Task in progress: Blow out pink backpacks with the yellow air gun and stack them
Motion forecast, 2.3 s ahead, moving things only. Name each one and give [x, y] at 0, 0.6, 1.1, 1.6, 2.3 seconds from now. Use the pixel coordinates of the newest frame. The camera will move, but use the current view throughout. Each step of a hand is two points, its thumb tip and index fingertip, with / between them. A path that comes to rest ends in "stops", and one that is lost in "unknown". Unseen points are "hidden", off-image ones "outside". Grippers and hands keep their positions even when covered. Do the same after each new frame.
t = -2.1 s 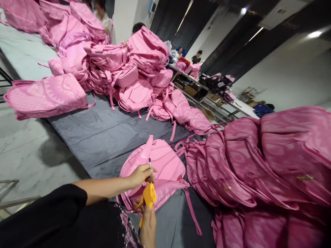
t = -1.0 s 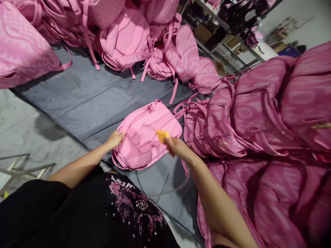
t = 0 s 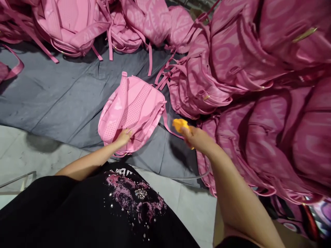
yellow air gun: [180, 126] [143, 160] [137, 149] [140, 155] [123, 167]
pink backpack: [132, 116] [132, 113] [132, 112] [133, 107] [131, 108]
left hand: [131, 130]/[134, 129] [102, 120]/[104, 121] [107, 112]/[115, 116] [105, 106]/[118, 114] [111, 112]/[116, 115]
right hand: [179, 128]/[181, 139] [141, 164]/[145, 166] [134, 152]/[138, 155] [136, 159]/[138, 162] [120, 169]/[121, 173]

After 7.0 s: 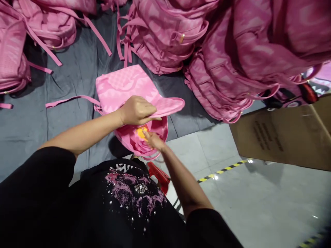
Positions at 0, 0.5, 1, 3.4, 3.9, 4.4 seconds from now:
yellow air gun: [142, 132] [154, 134] [166, 135] [98, 139] [111, 133] [124, 127]
pink backpack: [134, 107] [134, 109] [135, 114] [173, 109] stops
pink backpack: hidden hidden hidden outside [37, 128] [67, 126]
left hand: [160, 114]/[146, 113] [135, 148]/[134, 145] [110, 134]/[111, 135] outside [37, 157]/[44, 148] [59, 137]/[41, 129]

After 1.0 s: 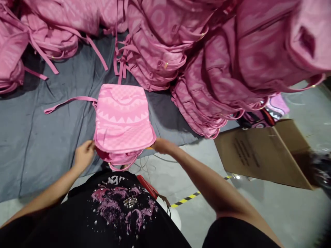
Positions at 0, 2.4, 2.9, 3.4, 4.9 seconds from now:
yellow air gun: [152, 146] [84, 146] [97, 141] [111, 136] [69, 139]
pink backpack: [123, 124] [160, 122] stops
pink backpack: hidden hidden [19, 130] [54, 131] [40, 138]
left hand: [97, 142]/[98, 143] outside [12, 160]/[23, 151] [43, 141]/[24, 131] [71, 162]/[68, 146]
right hand: [144, 143]/[148, 143] [69, 149]/[86, 145] unknown

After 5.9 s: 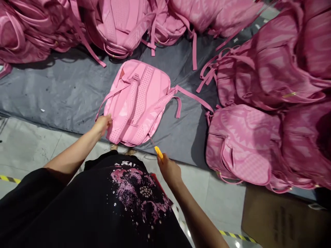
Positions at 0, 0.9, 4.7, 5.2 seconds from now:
yellow air gun: [159, 152] [152, 144] [154, 152] [159, 155]
pink backpack: [138, 101] [140, 95] [172, 115] [163, 111]
right hand: [159, 157]/[162, 158] [149, 147]/[153, 148] [156, 152]/[160, 153] unknown

